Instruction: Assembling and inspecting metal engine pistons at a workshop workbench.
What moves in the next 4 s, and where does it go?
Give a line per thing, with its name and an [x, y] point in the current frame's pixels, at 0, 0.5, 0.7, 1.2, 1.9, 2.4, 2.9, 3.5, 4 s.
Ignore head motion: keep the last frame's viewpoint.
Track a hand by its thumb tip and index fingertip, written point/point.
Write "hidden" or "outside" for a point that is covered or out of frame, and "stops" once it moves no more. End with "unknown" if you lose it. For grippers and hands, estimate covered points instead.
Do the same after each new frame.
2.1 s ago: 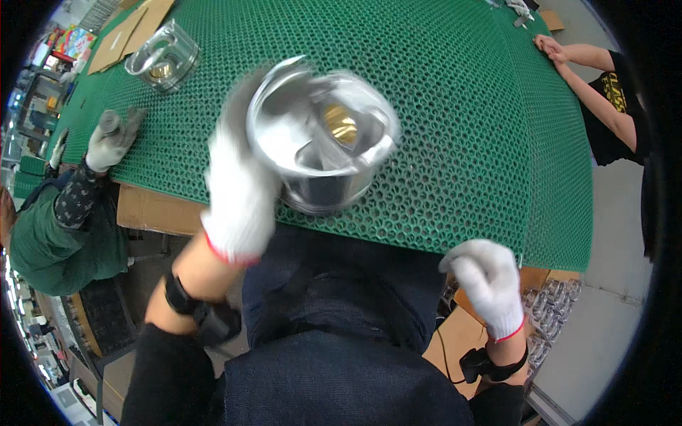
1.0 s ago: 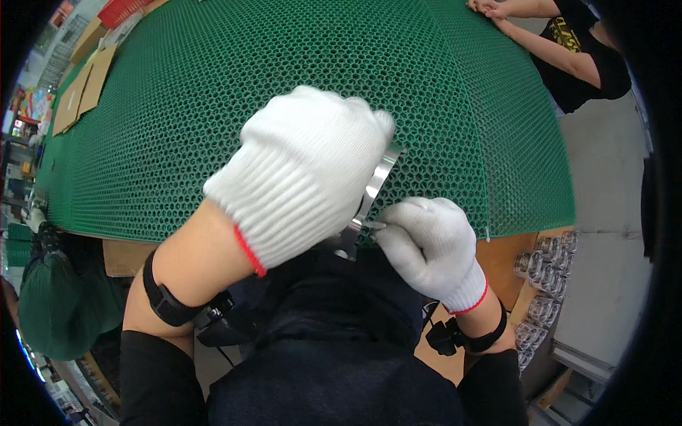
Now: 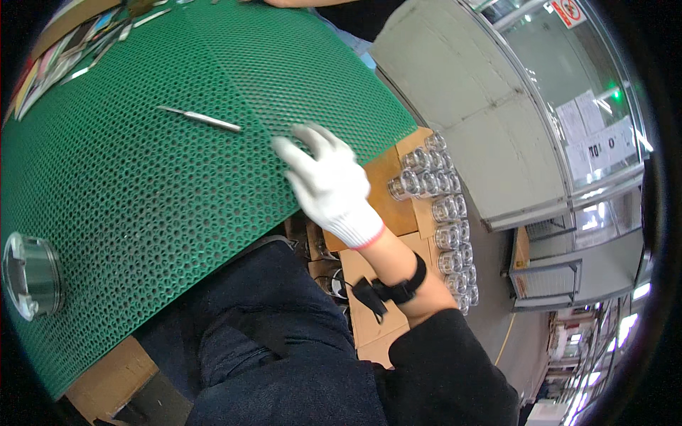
silver metal piston: [404, 185] [404, 185] [404, 185] [401, 193] [407, 203] [395, 269] [362, 302] [97, 210] [78, 299]
silver metal piston: [417, 162] [417, 162] [417, 162] [417, 164] [388, 195] [384, 222] [244, 222] [42, 184] [42, 184]
silver metal piston: [426, 184] [426, 184] [426, 184] [429, 190] hidden hidden hidden [94, 133] [94, 133]
right hand: [297, 170]/[283, 142] [394, 226]/[398, 214] [413, 203]/[417, 193] [409, 191]/[407, 174] [404, 192]/[404, 180] [404, 254]/[399, 238] [354, 267]/[323, 232] [85, 155]/[71, 127] [225, 117]/[199, 103]

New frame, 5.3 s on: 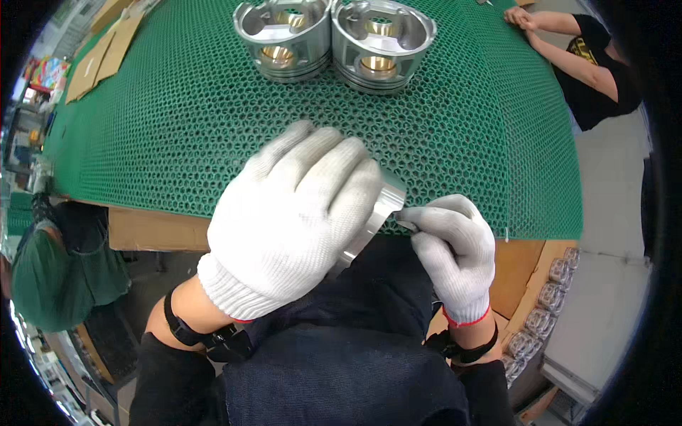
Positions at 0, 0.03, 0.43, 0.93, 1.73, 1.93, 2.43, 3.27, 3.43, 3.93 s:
slim metal deburring tool: [406, 223] [405, 221] [403, 200] [379, 235] [408, 220] [415, 216] [432, 206] hidden hidden hidden
silver metal piston: [368, 216] [369, 215] [373, 202] [374, 184] [297, 158] [310, 154] [389, 223] [292, 162] [269, 159] [205, 101]
left hand: [340, 217]/[367, 166] [338, 218]/[366, 165] [366, 176]/[391, 133] [370, 127]/[392, 109] [235, 193]/[216, 143] [289, 152]/[292, 92] [386, 205]/[421, 164] [267, 157]/[256, 71] [220, 231]/[222, 171] [224, 136]/[224, 101]
right hand: [417, 238]/[410, 211] [415, 236]/[409, 210] [412, 215]/[408, 193] [424, 241]/[406, 223] [419, 287]/[404, 292] [417, 270]/[401, 277] [425, 224]/[421, 222] [600, 283]/[591, 263] [571, 394]/[581, 370] [567, 387]/[576, 371]

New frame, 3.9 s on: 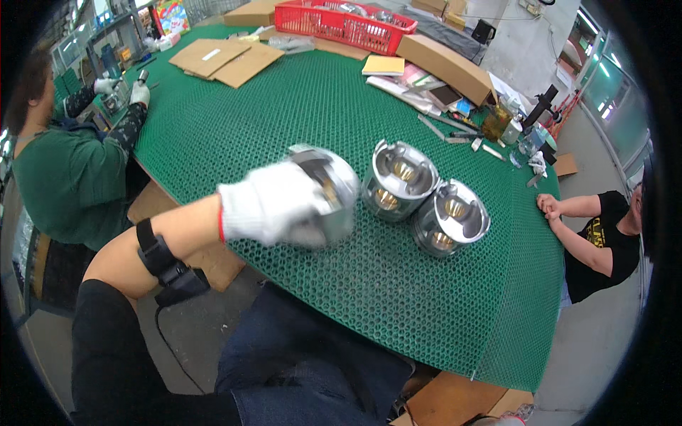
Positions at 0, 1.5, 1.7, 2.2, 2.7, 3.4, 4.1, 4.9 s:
slim metal deburring tool: hidden [477, 325] [472, 330] [436, 359] [414, 340] hidden hidden hidden
silver metal piston: [320, 197] [235, 117] stops
silver metal piston: [399, 181] [298, 276] [366, 287] [408, 335] [415, 332] [420, 312] [384, 269] [415, 346]
left hand: [322, 233]/[337, 210] [274, 295]/[280, 277] [337, 303]/[362, 283] [398, 331]/[422, 313] [409, 319]/[435, 297] [430, 296]/[441, 284] [342, 275]/[346, 228] [434, 322]/[439, 307]
right hand: outside [481, 334]/[470, 315] [481, 332]/[476, 309] [436, 367]/[435, 352] [412, 351]/[416, 341] [403, 379]/[401, 372] [431, 363]/[419, 356] [427, 342]/[431, 330]

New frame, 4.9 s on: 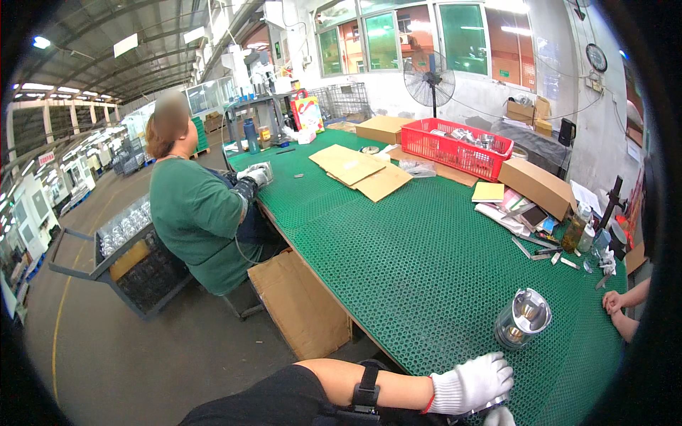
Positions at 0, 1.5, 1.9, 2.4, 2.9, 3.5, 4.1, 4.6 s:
slim metal deburring tool: hidden hidden outside hidden hidden hidden [477, 410] [466, 424]
silver metal piston: [480, 403] [456, 330] [406, 223] [414, 230] [414, 230] [414, 230] hidden hidden
silver metal piston: [522, 318] [522, 318] [522, 318] [487, 320] [432, 359] [450, 338] [479, 393] [478, 385]
left hand: [497, 393]/[503, 382] [417, 361]/[442, 346] [414, 228]/[420, 205] [459, 327]/[472, 310] [402, 369]/[411, 351] [445, 336]/[452, 306] [478, 384]/[503, 368] [496, 357]/[502, 354]
right hand: [487, 412]/[492, 407] [510, 420]/[514, 421] [503, 422]/[510, 418] [512, 420]/[514, 415] [524, 415]/[526, 413] [519, 417]/[521, 413] [487, 402]/[484, 404] [480, 410]/[490, 419]

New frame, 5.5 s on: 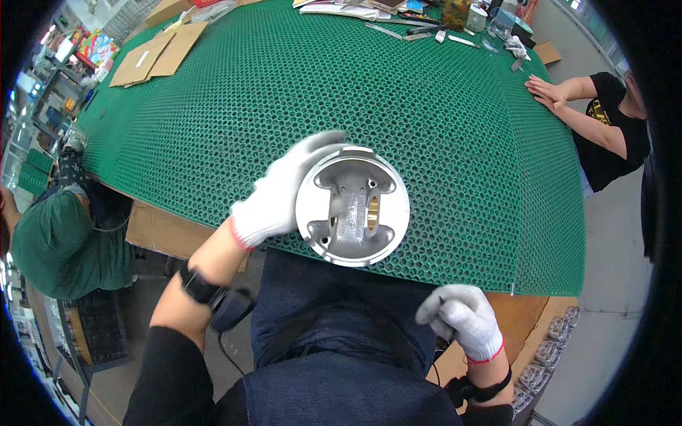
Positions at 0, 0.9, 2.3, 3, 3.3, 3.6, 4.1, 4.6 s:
silver metal piston: [353, 206] [412, 221] hidden hidden hidden hidden hidden hidden
silver metal piston: hidden hidden outside outside outside outside [454, 419] [454, 419]
left hand: [337, 196]/[344, 144] [404, 191]/[431, 165] unknown
right hand: [444, 305]/[424, 319] [452, 248]/[447, 249] [407, 410]/[403, 411] outside outside [464, 425]/outside outside outside

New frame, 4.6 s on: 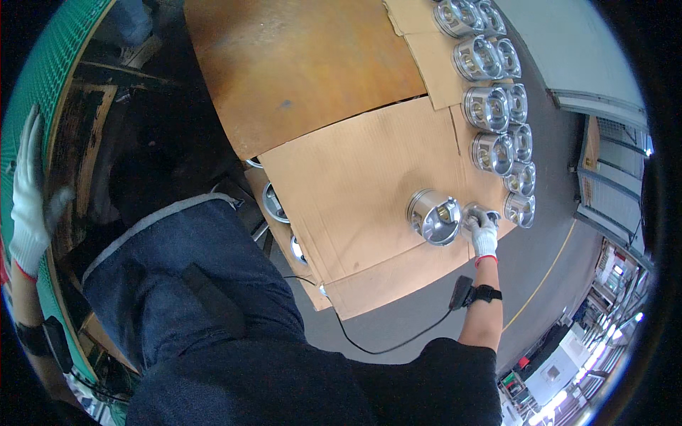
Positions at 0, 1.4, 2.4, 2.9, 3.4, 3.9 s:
slim metal deburring tool: [10, 164] [10, 164] [19, 154] hidden hidden hidden
silver metal piston: [435, 217] [44, 341] hidden [54, 334] hidden hidden
left hand: [50, 177]/[41, 115] [72, 322]/[53, 297] [41, 304]/[33, 301] [82, 320]/[71, 315] [44, 355]/[42, 319] [49, 320]/[37, 318]

